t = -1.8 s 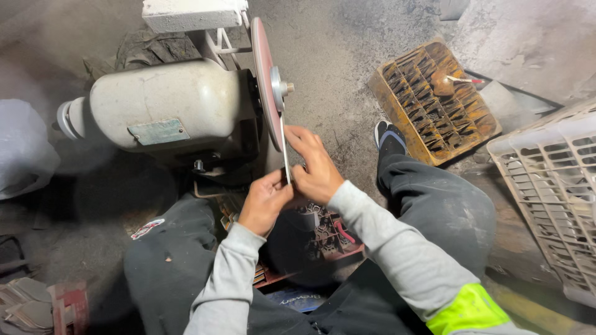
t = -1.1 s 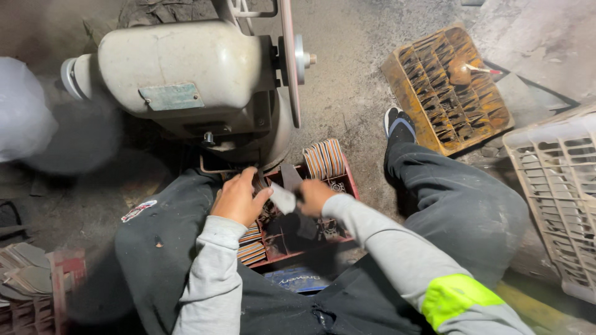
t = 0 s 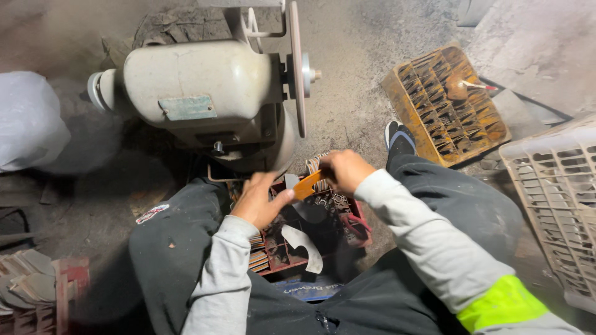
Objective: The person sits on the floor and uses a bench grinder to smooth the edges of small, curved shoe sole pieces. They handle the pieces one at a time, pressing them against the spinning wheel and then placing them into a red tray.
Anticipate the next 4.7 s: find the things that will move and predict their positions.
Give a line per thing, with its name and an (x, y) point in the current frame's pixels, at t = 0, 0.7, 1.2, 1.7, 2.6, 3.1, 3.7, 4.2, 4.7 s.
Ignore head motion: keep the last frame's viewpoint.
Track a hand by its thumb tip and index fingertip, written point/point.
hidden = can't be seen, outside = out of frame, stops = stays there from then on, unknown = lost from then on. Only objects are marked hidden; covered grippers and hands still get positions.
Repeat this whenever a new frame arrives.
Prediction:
orange curved sole piece: (308, 183) (306, 134) (308, 141) (313, 142) (318, 153) (305, 126) (315, 163) (321, 172) (309, 137)
left hand: (290, 194)/(277, 171) (318, 172)/(319, 163) (321, 186)/(321, 169) (317, 183)/(317, 162) (304, 198)/(290, 168) (312, 151)/(313, 143) (322, 207)/(313, 188) (321, 210)/(310, 155) (326, 168)/(325, 157)
right hand: (327, 178)/(320, 168) (314, 136)/(309, 110) (322, 148)/(310, 120) (325, 148)/(315, 123) (337, 168)/(319, 148) (318, 125)/(304, 96) (331, 182)/(311, 149) (342, 161)/(334, 146) (325, 138)/(309, 110)

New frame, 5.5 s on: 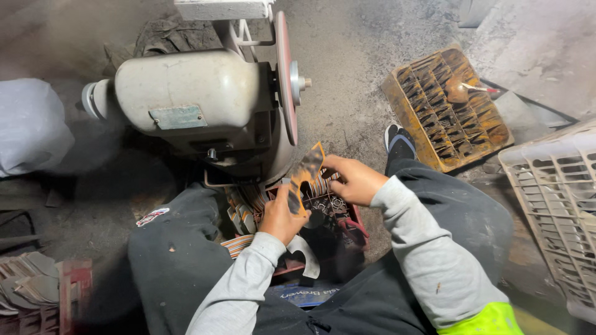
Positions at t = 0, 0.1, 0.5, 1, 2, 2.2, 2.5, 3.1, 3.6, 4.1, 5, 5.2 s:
orange curved sole piece: (304, 174) (301, 168) (297, 142) (305, 181) (300, 140) (297, 145) (303, 175) (297, 136) (309, 178) (296, 139) (312, 154) (298, 141)
left hand: (308, 212)/(293, 187) (308, 209)/(291, 184) (312, 178)/(310, 155) (318, 221)/(301, 185) (308, 180)/(310, 160) (309, 188)/(310, 169) (306, 219)/(300, 195) (304, 171)/(307, 156) (308, 226)/(301, 201) (304, 166)/(307, 156) (316, 203)/(310, 179) (307, 173)/(310, 165)
right hand: (329, 184)/(307, 166) (331, 177)/(311, 158) (307, 143)/(289, 110) (328, 185)/(308, 163) (309, 143)/(298, 114) (310, 152)/(295, 123) (326, 185)/(302, 161) (307, 141)/(297, 111) (334, 190)/(307, 169) (309, 143)/(295, 112) (323, 164)/(310, 145) (311, 146)/(296, 116)

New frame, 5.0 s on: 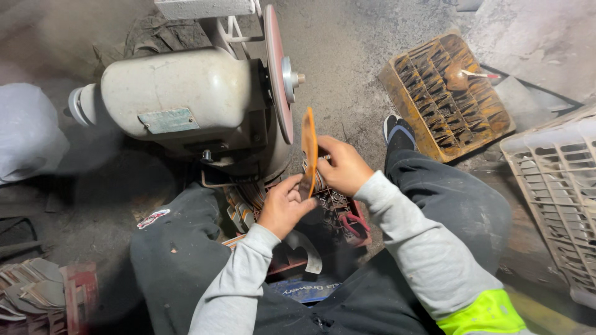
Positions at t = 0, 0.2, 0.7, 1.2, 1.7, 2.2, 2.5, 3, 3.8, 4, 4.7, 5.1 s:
orange curved sole piece: (310, 152) (295, 139) (294, 146) (314, 193) (300, 148) (295, 151) (303, 168) (295, 144) (299, 149) (304, 184) (295, 152) (298, 167)
left hand: (316, 202)/(309, 178) (305, 171)/(308, 163) (305, 189)/(306, 185) (316, 218)/(299, 181) (305, 171)/(313, 156) (305, 193)/(313, 176) (313, 206)/(302, 174) (307, 187)/(312, 166) (310, 193)/(313, 171) (314, 217)/(308, 183) (305, 189)/(312, 171) (307, 205)/(289, 170)
right hand: (321, 163)/(308, 143) (308, 144)/(293, 113) (306, 164)/(290, 130) (333, 182)/(328, 164) (310, 147)/(298, 117) (309, 164)/(295, 135) (330, 167)/(311, 148) (307, 157)/(291, 126) (309, 162)/(295, 130) (327, 191)/(307, 162) (304, 162)/(292, 131) (327, 172)/(308, 155)

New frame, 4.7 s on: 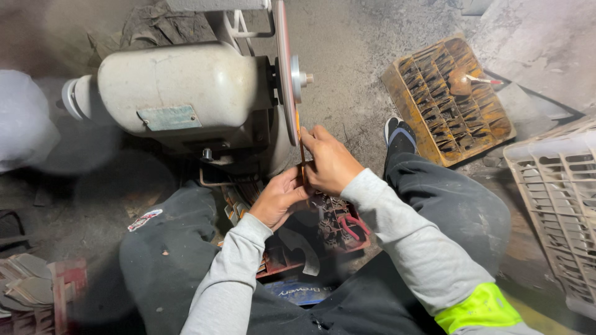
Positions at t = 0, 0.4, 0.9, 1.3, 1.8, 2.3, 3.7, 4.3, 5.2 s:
orange curved sole piece: (302, 152) (304, 167) (303, 151) (299, 166) (309, 170) (311, 149) (312, 155) (298, 135) (310, 172)
left hand: (311, 189)/(317, 171) (311, 206)/(294, 169) (312, 192)/(319, 172) (293, 202)/(281, 165) (293, 192)/(266, 161) (319, 191)/(320, 167) (313, 205)/(308, 177) (306, 170)/(311, 149) (301, 218)/(297, 188)
right hand: (311, 162)/(300, 130) (334, 173)/(315, 156) (317, 162)/(301, 131) (342, 175)/(321, 158) (335, 172)/(331, 166) (323, 158)/(312, 138) (332, 169)/(314, 150) (311, 150)/(295, 117) (311, 169)/(309, 159)

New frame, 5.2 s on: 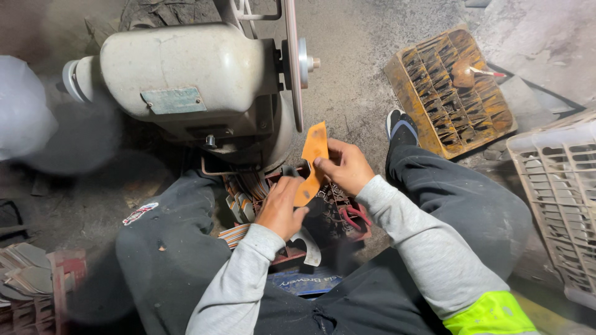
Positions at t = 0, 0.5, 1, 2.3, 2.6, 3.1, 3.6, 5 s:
orange curved sole piece: (315, 163) (305, 129) (308, 164) (309, 233) stops
gray curved sole piece: hidden hidden hidden (292, 179) (315, 194) (316, 146) (305, 126) (320, 160)
left hand: (305, 210)/(301, 179) (321, 168)/(317, 156) (303, 202)/(299, 179) (287, 194)/(277, 171) (310, 207)/(311, 189) (323, 188)/(321, 169) (316, 164)/(317, 148) (313, 199)/(299, 170)
right hand: (316, 160)/(313, 151) (318, 137)/(306, 109) (330, 181)/(312, 154) (308, 192)/(313, 183) (342, 174)/(342, 170) (325, 141)/(323, 116) (321, 135)/(308, 100) (339, 161)/(317, 147)

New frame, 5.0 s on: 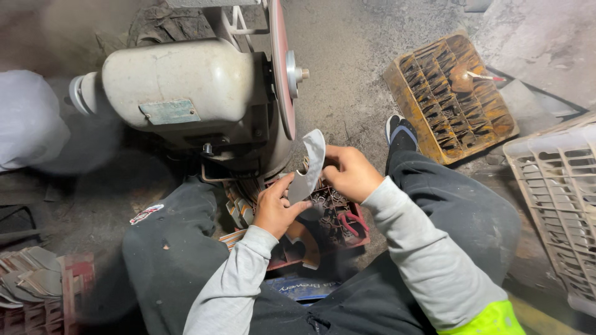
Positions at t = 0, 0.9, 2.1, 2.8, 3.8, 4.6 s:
gray curved sole piece: (312, 167) (295, 138) (309, 152) (295, 146) (294, 135) (317, 184)
left hand: (306, 206)/(293, 177) (304, 179)/(307, 177) (319, 195)/(319, 178) (308, 193)/(311, 177) (302, 165)/(306, 155) (317, 203)/(298, 177)
right hand: (329, 169)/(308, 155) (311, 153)/(295, 120) (314, 153)/(317, 135) (311, 155)/(296, 119) (310, 148)/(294, 108) (339, 173)/(328, 157)

